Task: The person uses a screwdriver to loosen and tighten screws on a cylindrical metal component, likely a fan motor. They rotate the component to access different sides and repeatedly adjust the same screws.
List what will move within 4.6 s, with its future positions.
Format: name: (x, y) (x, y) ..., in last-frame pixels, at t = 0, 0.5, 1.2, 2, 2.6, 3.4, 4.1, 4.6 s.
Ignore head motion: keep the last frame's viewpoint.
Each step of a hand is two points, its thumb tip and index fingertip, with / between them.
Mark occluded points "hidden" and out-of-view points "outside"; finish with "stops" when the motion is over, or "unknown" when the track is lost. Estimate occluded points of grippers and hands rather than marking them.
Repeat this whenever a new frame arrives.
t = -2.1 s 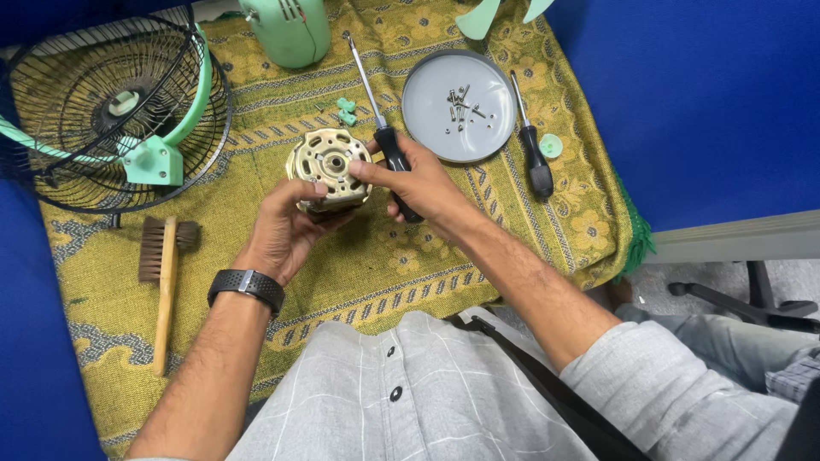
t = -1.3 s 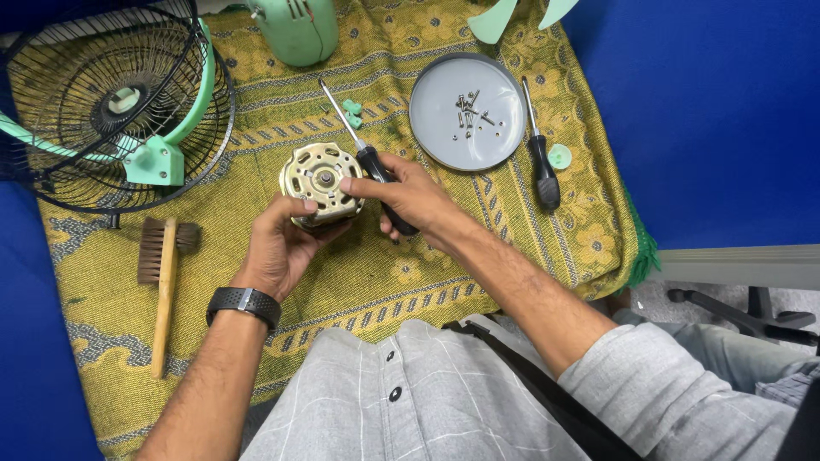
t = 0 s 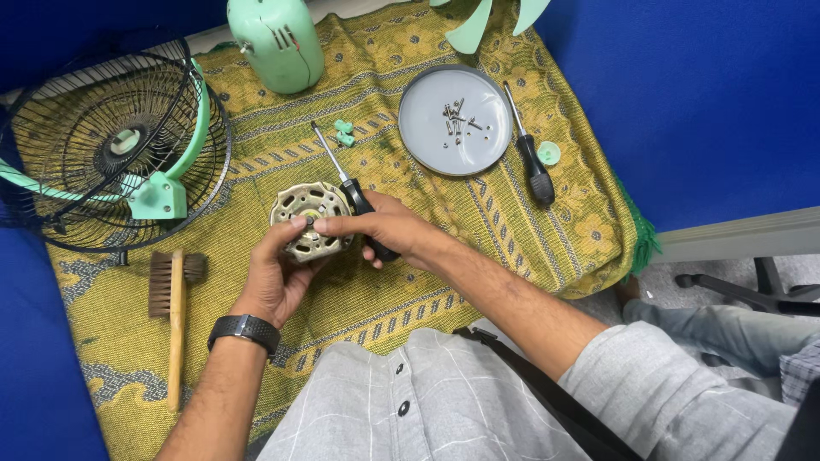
metal fan motor: (311, 222) (312, 222) (315, 217) (319, 171) (342, 184) (346, 210) (337, 216) (335, 218)
black-handled screwdriver: (348, 183) (349, 191) (356, 186) (385, 159) (387, 153) (382, 166) (386, 167) (378, 172)
left hand: (296, 216)/(313, 208) (298, 220)/(315, 212) (300, 216)/(313, 208) (345, 202)/(276, 140) (345, 219)/(321, 138) (354, 240)/(332, 198) (315, 206)/(322, 220) (313, 211)/(314, 202)
right hand: (321, 226)/(334, 222) (323, 226)/(335, 230) (327, 224)/(346, 223) (361, 183)/(372, 190) (365, 190)/(376, 182) (363, 212)/(375, 192) (367, 210)/(381, 193) (360, 226)/(374, 199)

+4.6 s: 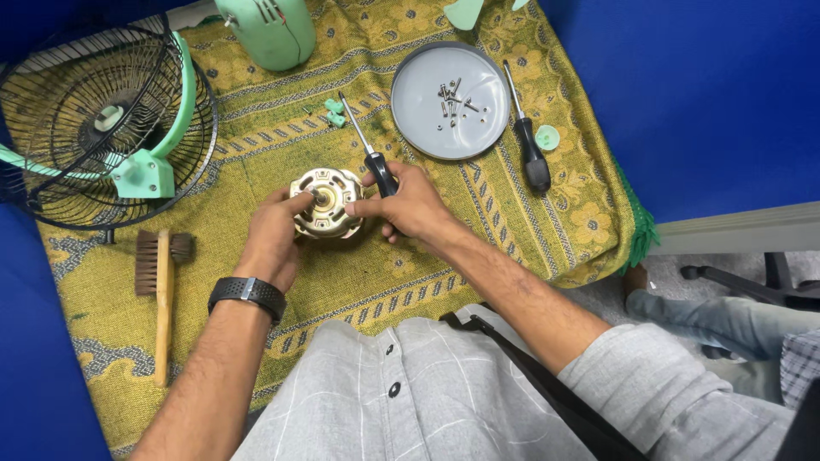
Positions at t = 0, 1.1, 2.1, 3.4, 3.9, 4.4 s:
black-handled screwdriver: (373, 156) (380, 155) (394, 164) stops
left hand: (306, 196)/(307, 187) (315, 185)/(298, 186) (319, 174)/(292, 185) stops
right hand: (353, 212)/(368, 185) (364, 194)/(381, 188) (366, 210)/(390, 190) (367, 210)/(392, 194) (364, 213)/(389, 204) (368, 211)/(387, 201)

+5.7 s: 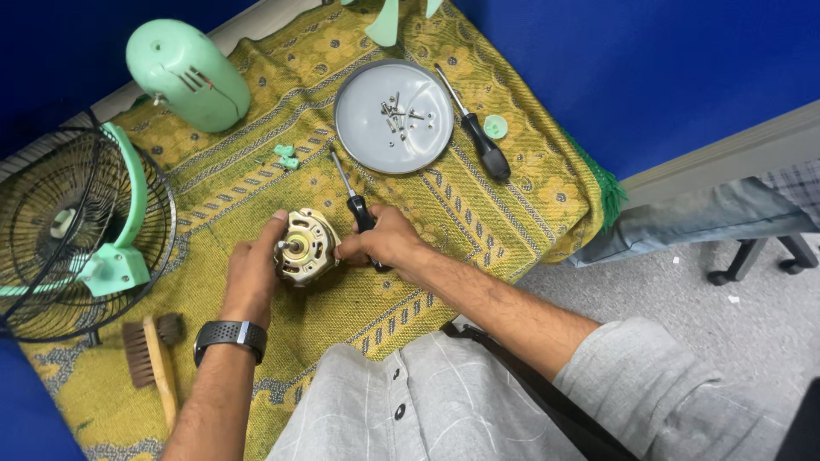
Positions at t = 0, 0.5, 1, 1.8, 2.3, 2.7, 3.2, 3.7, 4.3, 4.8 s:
metal fan motor: (306, 246) (302, 245) (304, 247) (303, 245) (294, 249) (277, 257) (265, 251) (267, 265) (283, 288) (270, 278)
black-handled screwdriver: (355, 199) (357, 195) (351, 194) (344, 194) (347, 198) (326, 194) (325, 188) (315, 186) (320, 203) (305, 192)
left hand: (279, 216)/(268, 245) (273, 220)/(275, 251) (274, 221)/(276, 251) (272, 220)/(276, 250) (268, 226)/(253, 249) (302, 216)/(297, 213) (304, 236)/(309, 227) (296, 241)/(301, 229) (302, 250)/(302, 244) (294, 241)/(295, 231)
right hand: (340, 253)/(355, 231) (338, 248)/(354, 228) (339, 248)/(351, 233) (334, 244)/(345, 230) (329, 248)/(350, 230) (321, 252)/(334, 225) (313, 241)/(333, 218) (313, 240)/(324, 221) (309, 250)/(328, 237) (311, 242)/(320, 228)

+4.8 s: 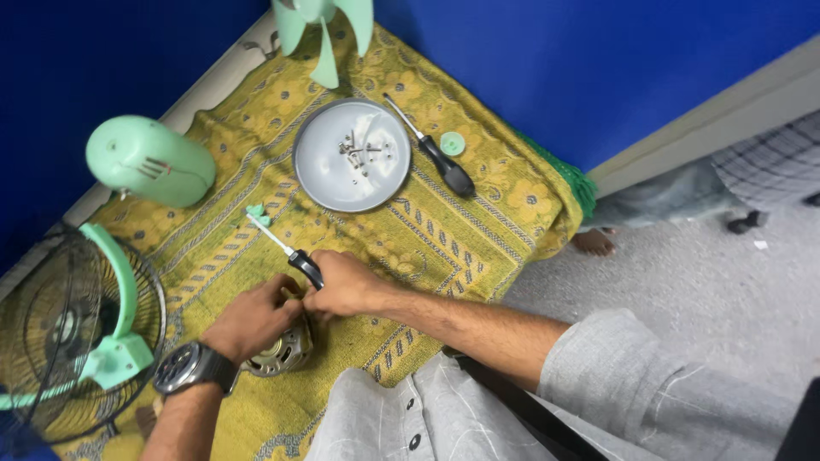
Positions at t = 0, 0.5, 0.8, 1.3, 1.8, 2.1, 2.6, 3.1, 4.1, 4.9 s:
metal fan motor: (279, 344) (256, 353) (261, 349) (274, 352) (283, 343) (278, 345) (274, 340) (254, 348) (264, 342) (275, 335)
black-handled screwdriver: (295, 255) (291, 248) (277, 261) (283, 278) (296, 277) (301, 275) (304, 268) (307, 263) (305, 283) (311, 284)
left hand: (295, 303)/(295, 291) (279, 312)/(274, 309) (281, 303)/(272, 298) (247, 321)/(254, 339) (251, 330)/(254, 325) (242, 333)/(248, 334) (233, 336)/(238, 339) (212, 347)/(218, 346) (224, 339)/(230, 334) (235, 328)/(240, 331)
right hand: (310, 302)/(317, 286) (303, 292)/(314, 280) (286, 314)/(299, 292) (278, 345)/(298, 295) (297, 337)/(318, 299) (311, 331)/(323, 298) (312, 324)/(325, 292) (312, 316)/(330, 293) (317, 324)/(330, 304) (325, 325)/(332, 299)

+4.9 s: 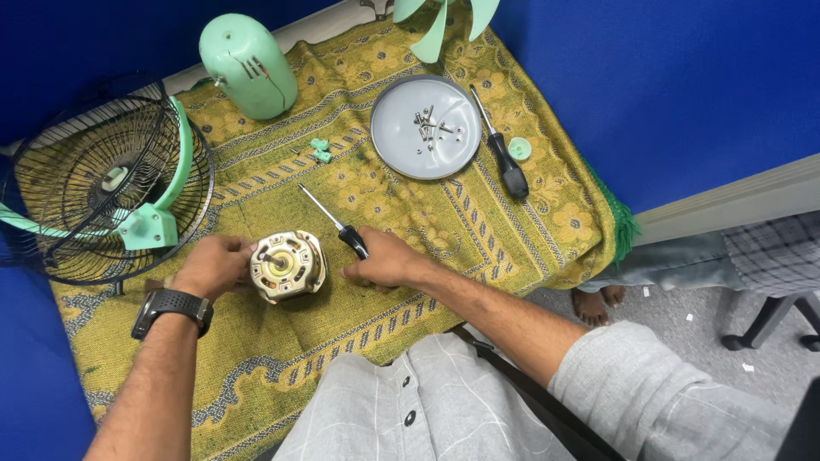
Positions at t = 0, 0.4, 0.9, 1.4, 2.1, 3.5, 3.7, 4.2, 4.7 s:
metal fan motor: (287, 266) (284, 269) (284, 268) (289, 266) (288, 266) (300, 265) (303, 264) (317, 246) (322, 246)
black-handled screwdriver: (343, 230) (343, 229) (342, 229) (345, 232) (346, 229) (352, 224) (356, 219) (359, 192) (357, 200)
left hand: (255, 246)/(256, 251) (250, 248)/(255, 250) (251, 251)/(249, 258) (253, 251)/(252, 253) (252, 258)/(260, 256) (267, 280)/(273, 283) (272, 281)/(273, 285) (289, 254)/(262, 255) (300, 230)/(289, 226)
right hand: (344, 272)/(356, 252) (343, 271)/(356, 255) (342, 270)/(355, 250) (345, 271)/(357, 252) (346, 269)/(357, 250) (349, 262)/(364, 249) (352, 252)/(364, 246) (350, 199)/(347, 215) (338, 225)/(344, 218)

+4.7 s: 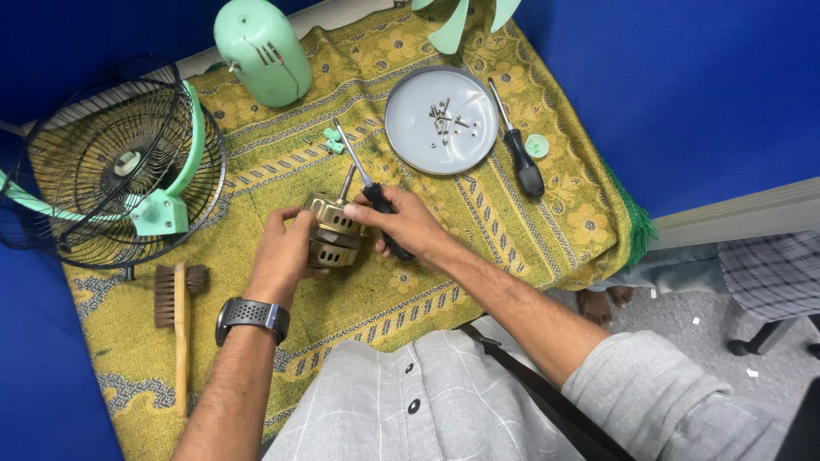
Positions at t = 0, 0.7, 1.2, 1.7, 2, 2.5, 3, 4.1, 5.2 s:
metal fan motor: (333, 232) (322, 227) (322, 226) (321, 215) (327, 204) (333, 206) (335, 203) (333, 211) (336, 212)
left hand: (311, 215)/(299, 210) (296, 210)/(293, 206) (327, 242)/(294, 200) (325, 254)/(293, 199) (334, 228)/(308, 191) (337, 211)/(317, 190) (328, 210)/(324, 188) (324, 223)/(319, 200) (338, 218)/(280, 213)
right hand: (351, 212)/(356, 205) (338, 231)/(345, 204) (343, 227)/(355, 206) (355, 217)/(369, 210) (356, 213)/(368, 206) (352, 214)/(364, 198) (357, 219)/(367, 197) (340, 220)/(361, 201) (349, 223)/(370, 211)

